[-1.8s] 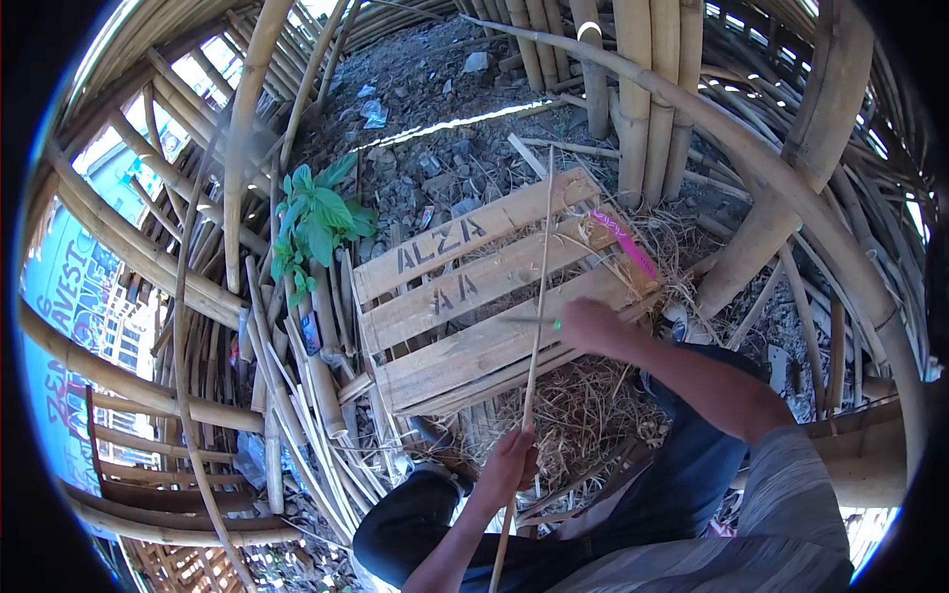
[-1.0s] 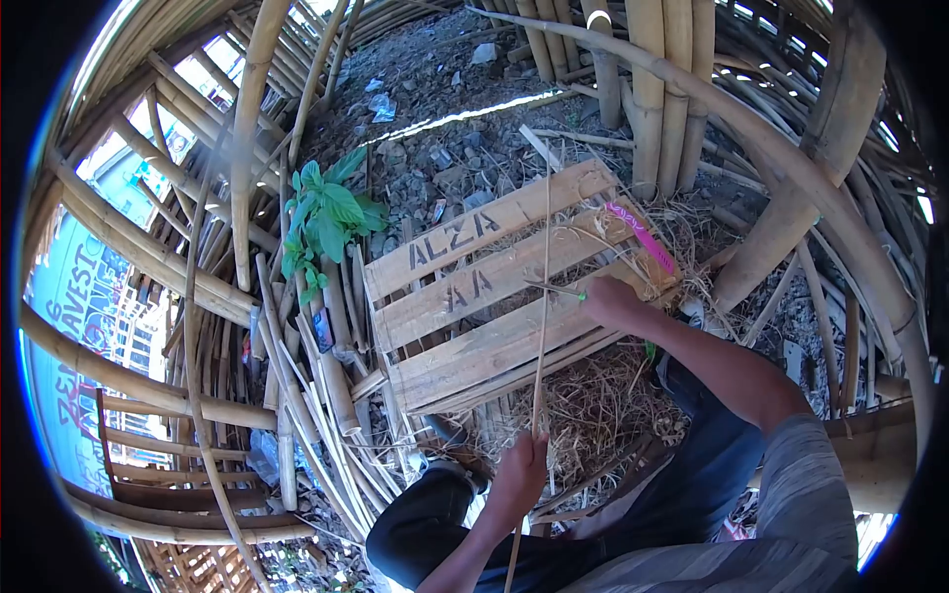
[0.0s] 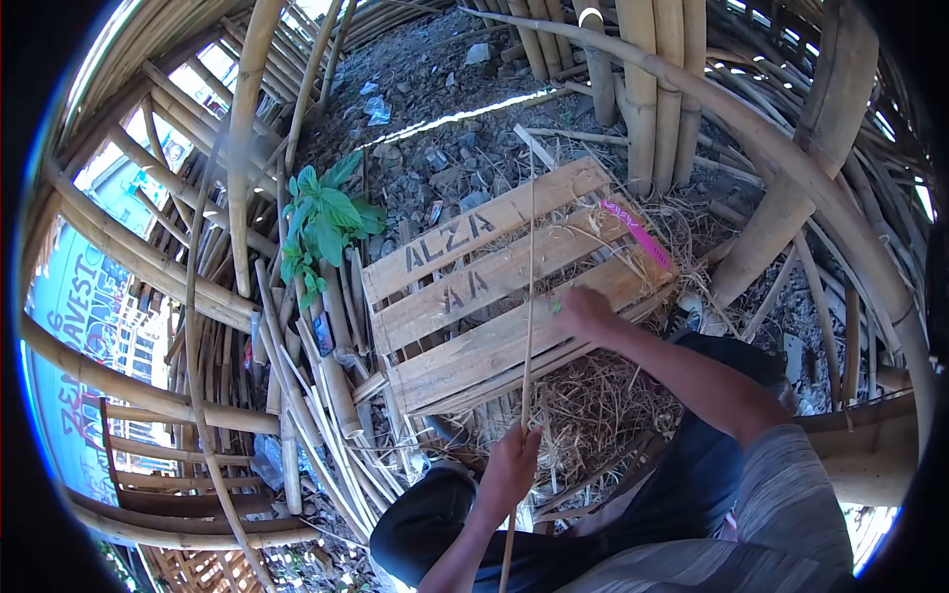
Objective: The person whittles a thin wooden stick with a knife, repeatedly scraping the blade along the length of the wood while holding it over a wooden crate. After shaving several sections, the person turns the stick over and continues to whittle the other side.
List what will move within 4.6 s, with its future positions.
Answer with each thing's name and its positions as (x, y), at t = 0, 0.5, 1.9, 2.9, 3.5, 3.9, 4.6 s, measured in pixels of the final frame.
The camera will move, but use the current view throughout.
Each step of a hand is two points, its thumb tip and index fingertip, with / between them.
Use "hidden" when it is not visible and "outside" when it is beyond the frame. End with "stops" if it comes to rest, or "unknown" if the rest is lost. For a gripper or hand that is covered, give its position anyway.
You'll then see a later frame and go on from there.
knife with green handle: (552, 305) (555, 297) (569, 276) (533, 371) (549, 303) (532, 357) (531, 331)
right hand: (558, 322)/(569, 316) (572, 308)/(583, 308) (583, 294)/(590, 295) (551, 374)/(560, 367) (566, 318)/(575, 315) (553, 363)/(562, 358) (542, 354)/(547, 343)

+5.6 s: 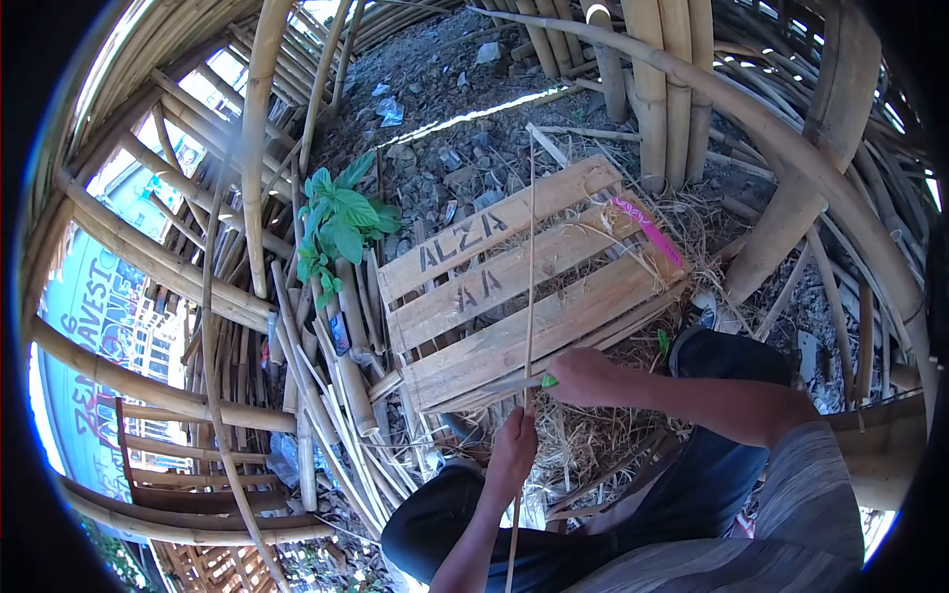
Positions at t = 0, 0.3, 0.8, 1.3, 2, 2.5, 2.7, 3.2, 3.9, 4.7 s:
knife with green handle: (537, 382) (551, 320) (568, 297) (563, 292) (536, 371) (565, 299) (566, 296) (552, 321) (556, 299) (533, 382)
left hand: (528, 412)/(531, 428) (544, 419)/(541, 435) (543, 422)/(538, 434) (545, 425)/(536, 433) (541, 422)/(539, 443) (536, 429)/(534, 448) (537, 426)/(532, 446) (531, 426)/(523, 448) (538, 438)/(524, 451) (534, 434)/(524, 446)
right hand: (554, 390)/(568, 380) (570, 327)/(581, 327) (580, 313)/(590, 310) (581, 299)/(591, 301) (559, 366)/(570, 360) (578, 309)/(586, 310) (583, 304)/(591, 305) (569, 330)/(577, 331) (571, 320)/(581, 319) (557, 385)/(564, 380)

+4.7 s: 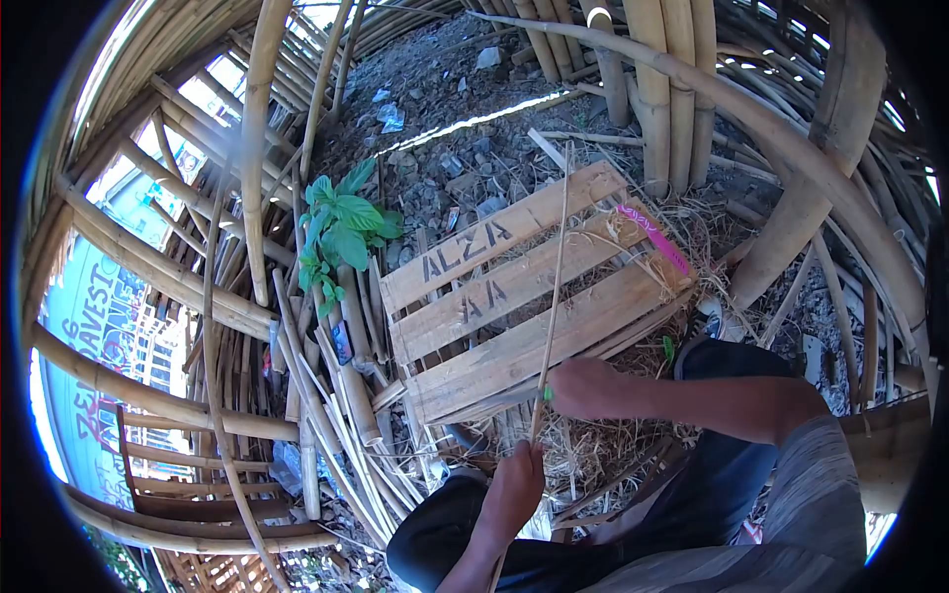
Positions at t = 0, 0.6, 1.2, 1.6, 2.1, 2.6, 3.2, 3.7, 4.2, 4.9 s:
thin wooden stick: (544, 368) (546, 364) (547, 363) (546, 363) (545, 357) (558, 340) (529, 344) (513, 352) (534, 378) (539, 382)
knife with green handle: (540, 394) (542, 402) (557, 335) (550, 357) (540, 392) (584, 290) (548, 331) (532, 364) (546, 387) (549, 344)
left hand: (542, 448)/(532, 460) (538, 446)/(530, 462) (546, 447)/(537, 466) (550, 446)/(537, 465) (548, 445)/(534, 461) (545, 442)/(545, 456) (528, 426)/(542, 428) (520, 420)/(526, 437) (532, 423)/(544, 446) (541, 426)/(545, 451)
right hand: (564, 397)/(571, 391) (568, 402)/(576, 395) (574, 346)/(587, 344) (571, 362)/(580, 355) (565, 384)/(575, 381) (569, 291)/(564, 302) (528, 341)/(525, 352) (539, 382)/(555, 373) (558, 400)/(575, 394) (565, 347)/(576, 343)

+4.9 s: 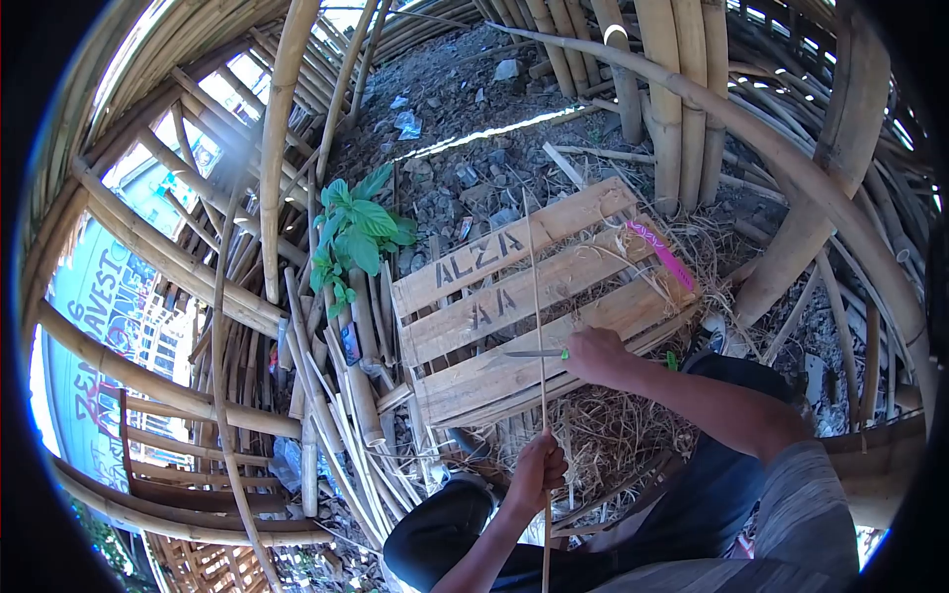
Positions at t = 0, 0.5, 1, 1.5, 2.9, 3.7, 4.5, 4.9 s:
knife with green handle: (555, 353) (569, 329) (561, 337) (573, 315) (543, 400) (585, 300) (548, 412) (577, 350)
right hand: (571, 356)/(581, 353) (585, 342)/(593, 340) (578, 348)/(586, 346) (589, 332)/(598, 329) (570, 393)/(574, 389) (599, 319)/(611, 313) (571, 407)/(581, 404) (591, 354)/(602, 355)

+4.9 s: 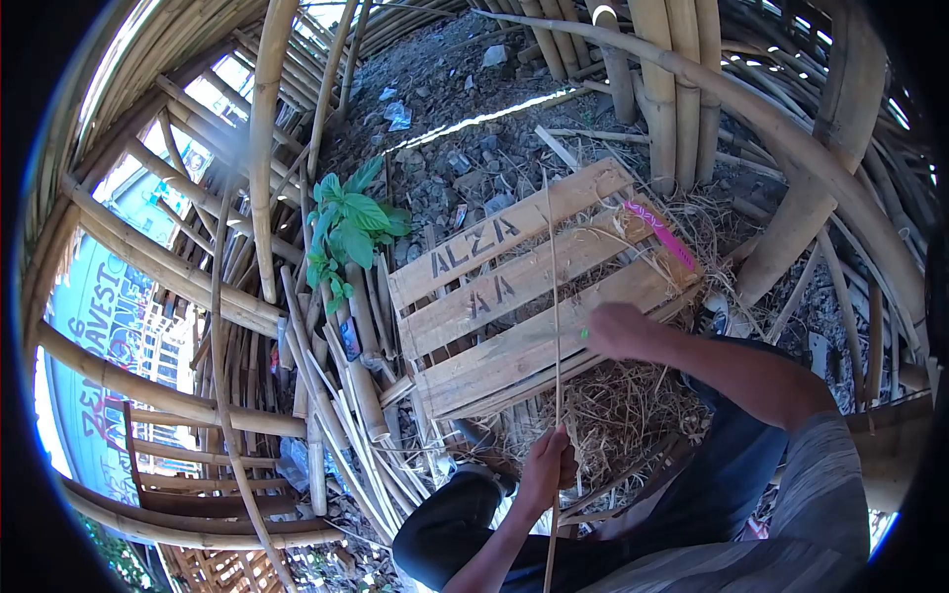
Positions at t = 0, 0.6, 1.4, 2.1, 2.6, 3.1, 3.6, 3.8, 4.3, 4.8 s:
knife with green handle: (578, 335) (558, 365) (556, 368) (546, 367) (591, 267) (596, 270) (585, 290) (553, 369) (580, 296) (589, 266)
left hand: (561, 428)/(561, 450) (555, 429)/(555, 456) (552, 436)/(547, 463) (550, 440)/(547, 463) (566, 454)/(561, 475) (562, 448)/(561, 467) (559, 440)/(551, 465) (548, 441)/(540, 466) (547, 446)/(537, 471) (558, 449)/(547, 477)
right hand: (593, 339)/(604, 339) (585, 359)/(594, 357) (578, 363)/(588, 361) (570, 366)/(579, 363) (609, 276)/(616, 278) (609, 281)/(620, 277) (603, 301)/(612, 303) (579, 356)/(586, 352) (598, 304)/(606, 303) (599, 283)/(607, 283)

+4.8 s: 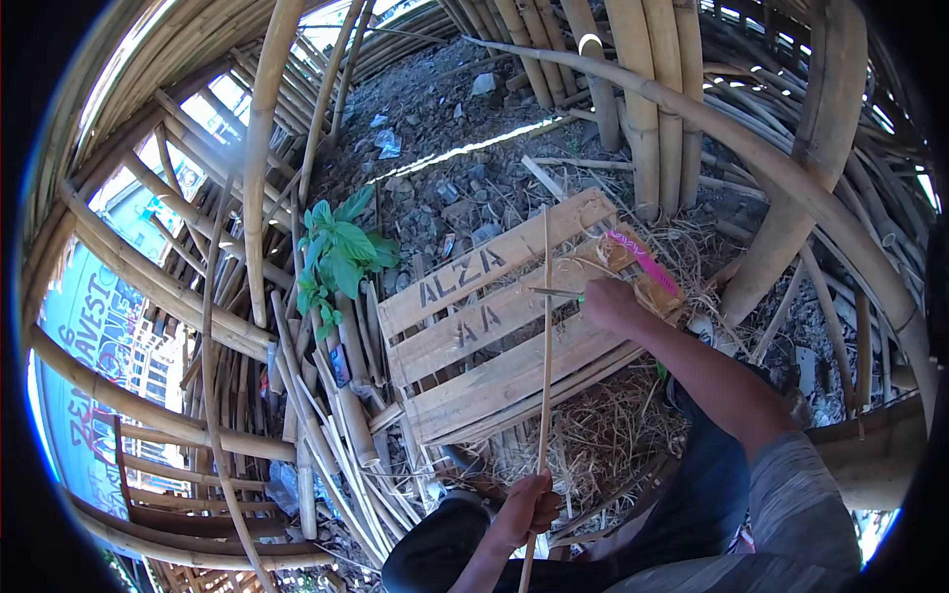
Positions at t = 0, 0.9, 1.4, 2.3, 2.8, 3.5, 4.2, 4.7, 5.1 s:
knife with green handle: (572, 295) (573, 307) (575, 325) (584, 306) (575, 311) (565, 340) (552, 405) (553, 407) (571, 331)
left hand: (544, 471)/(535, 498) (536, 477)/(532, 493) (536, 474)/(528, 487) (534, 469)/(537, 492) (547, 470)/(546, 494) (548, 467)/(547, 489) (542, 465)/(537, 482) (536, 464)/(533, 482) (533, 462)/(528, 480)
right hand: (583, 311)/(591, 311) (586, 318)/(597, 315) (584, 340)/(594, 335) (590, 319)/(607, 314) (582, 318)/(596, 316) (571, 349)/(586, 345) (561, 405)/(577, 399) (567, 396)/(581, 389) (582, 339)/(592, 337)

